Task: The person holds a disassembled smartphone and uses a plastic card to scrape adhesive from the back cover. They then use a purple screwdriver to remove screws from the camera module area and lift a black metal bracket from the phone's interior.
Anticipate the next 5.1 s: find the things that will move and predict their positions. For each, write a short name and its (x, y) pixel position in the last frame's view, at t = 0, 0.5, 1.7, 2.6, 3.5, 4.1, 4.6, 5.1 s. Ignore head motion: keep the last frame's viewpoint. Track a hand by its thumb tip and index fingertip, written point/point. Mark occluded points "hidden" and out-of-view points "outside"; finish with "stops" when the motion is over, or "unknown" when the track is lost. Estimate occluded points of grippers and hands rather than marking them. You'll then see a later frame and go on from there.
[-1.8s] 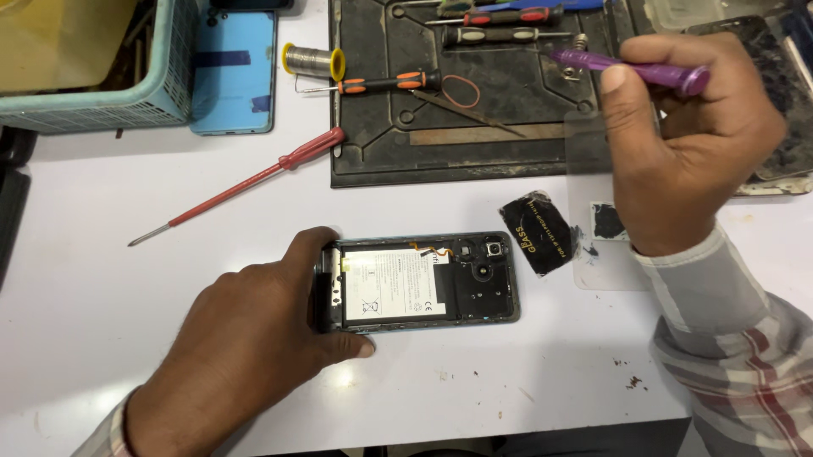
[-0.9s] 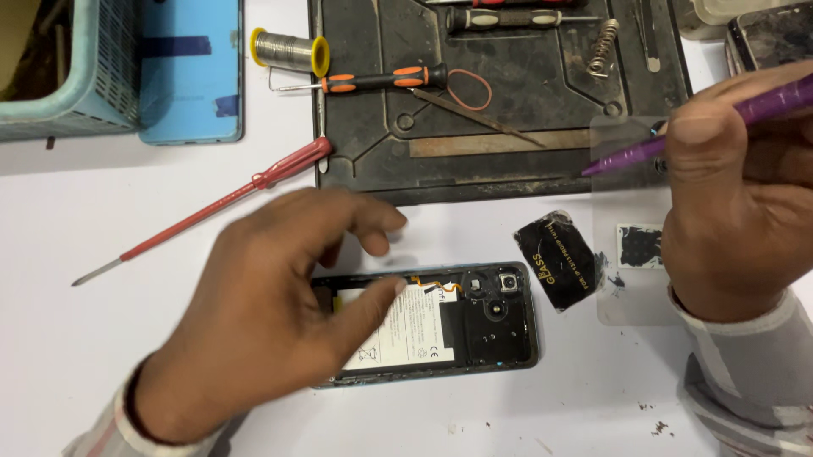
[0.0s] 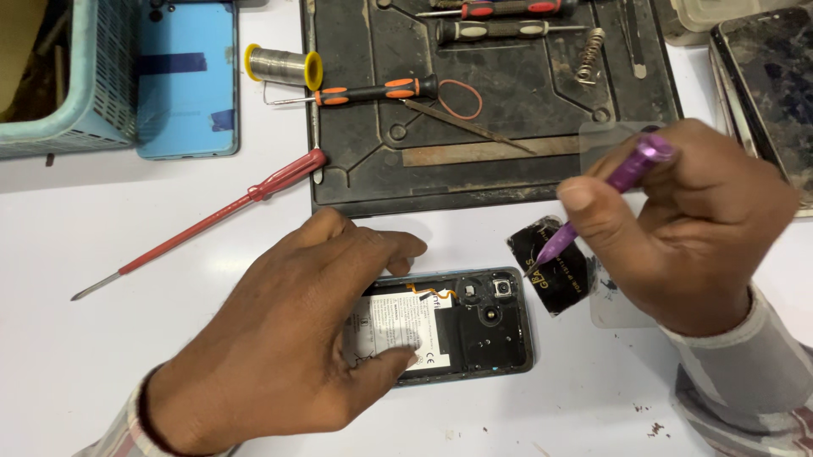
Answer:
purple screwdriver: (597, 206) (556, 223) (608, 210) (641, 190) (622, 200) (613, 182) (609, 186) (570, 341)
left hand: (402, 360)/(410, 254) (398, 386)/(413, 253) (301, 237)/(327, 204) (242, 309)/(309, 269) (296, 297)/(319, 262) (404, 389)/(393, 262) (401, 392)/(394, 290) (404, 399)/(395, 296)
right hand: (575, 183)/(601, 196) (527, 216)/(555, 211) (607, 175)/(618, 207) (628, 184)/(634, 202) (632, 172)/(634, 204) (606, 172)/(632, 175) (619, 176)/(641, 186) (559, 336)/(582, 306)

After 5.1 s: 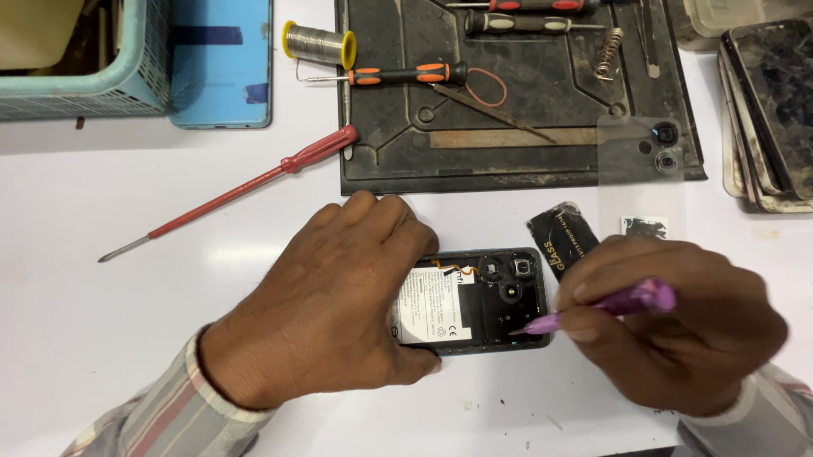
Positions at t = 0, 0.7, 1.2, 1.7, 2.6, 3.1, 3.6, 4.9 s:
purple screwdriver: (594, 311) (561, 326) (603, 319) (573, 307) (576, 268) (569, 275) (613, 278) (599, 309)
right hand: (583, 307)/(607, 278) (537, 341)/(559, 299) (607, 339)/(573, 293) (575, 327)/(547, 282) (595, 278)/(595, 229) (594, 284)/(580, 241) (586, 301)/(577, 264) (596, 326)/(584, 295)

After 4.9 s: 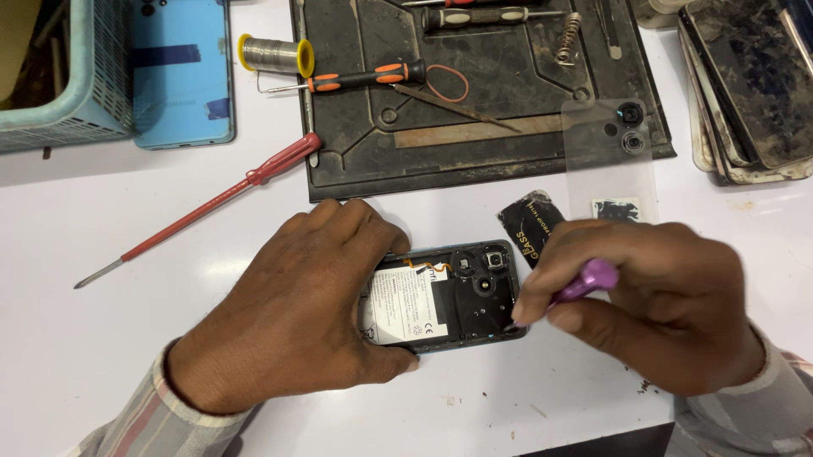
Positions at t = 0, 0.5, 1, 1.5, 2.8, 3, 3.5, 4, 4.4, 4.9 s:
opened smartphone with exposed battery: (418, 301) (418, 298) (417, 299) (418, 300) (413, 299) (413, 298) (409, 301) (411, 326) (416, 210) (426, 194)
purple screwdriver: (563, 296) (576, 275) (559, 286) (560, 280) (569, 168) (510, 177) (470, 153) (502, 155) stops
black camera bracket with flap: (481, 292) (482, 292) (481, 292) (482, 293) (477, 289) (478, 290) (474, 295) (474, 303) (435, 122) (428, 104)
left hand: (399, 371)/(394, 267) (400, 367)/(394, 265) (399, 371)/(394, 267) (399, 373)/(394, 268) (399, 360)/(393, 258) (401, 360)/(388, 262) (420, 363)/(409, 230) (399, 311)/(391, 303) (381, 218)/(376, 198) (372, 227)/(378, 189)
right hand: (562, 313)/(546, 283) (573, 287)/(561, 263) (563, 302)/(527, 275) (564, 295)/(550, 268) (556, 187)/(539, 159) (524, 200)/(496, 169) (481, 166)/(453, 126) (525, 164)/(528, 128) (566, 128)/(513, 147) (492, 216)/(457, 219)

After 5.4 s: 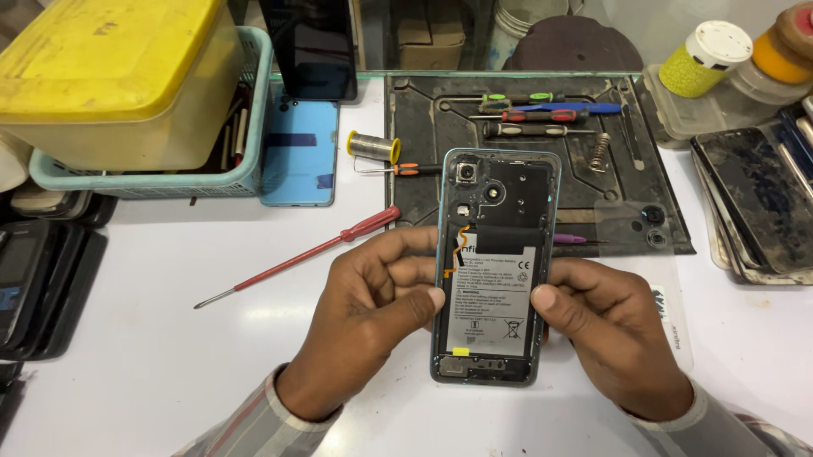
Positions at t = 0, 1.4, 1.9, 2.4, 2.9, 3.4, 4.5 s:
opened smartphone with exposed battery: (495, 267) (465, 311) (463, 317) (468, 316) (468, 318) (468, 320) (474, 301)
black camera bracket with flap: (502, 198) (458, 241) stops
left hand: (436, 298)/(457, 240) (444, 273)/(439, 260) (441, 270)/(437, 262) (436, 269)/(436, 265) (435, 269)/(436, 265) (431, 261)/(426, 268) (447, 277)/(436, 269)
right hand: (547, 294)/(514, 286) (518, 328)/(499, 318) (516, 333)/(500, 326) (513, 334)/(499, 329) (513, 336)/(506, 334) (512, 335)/(505, 334) (516, 329)/(501, 320)

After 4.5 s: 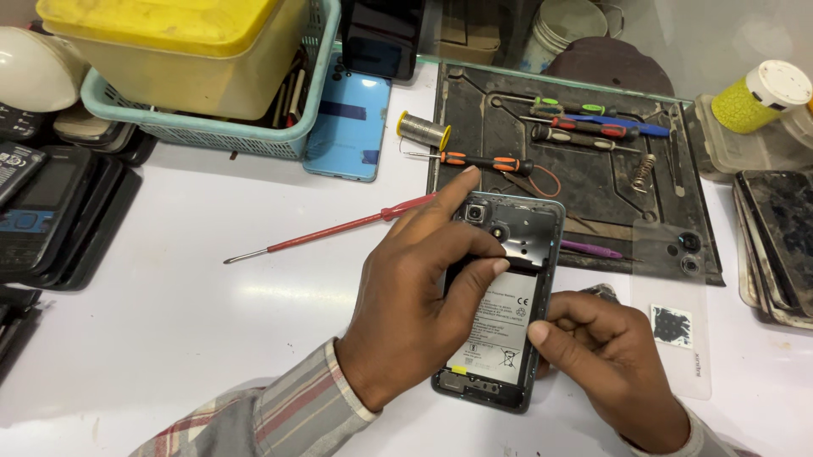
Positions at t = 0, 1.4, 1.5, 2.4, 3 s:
opened smartphone with exposed battery: (499, 300) (505, 299) (505, 300) (501, 326) (500, 327)
black camera bracket with flap: (512, 235) (515, 235) (516, 236) (489, 250) (487, 247)
left hand: (497, 268)/(487, 259) (491, 260)/(482, 245) (496, 292)/(491, 234) (483, 237)/(465, 238) (470, 226)/(455, 235)
right hand: (539, 333)/(524, 322) (546, 328)/(536, 322) (549, 327)/(536, 320) (547, 341)/(536, 340) (546, 341)/(538, 341)

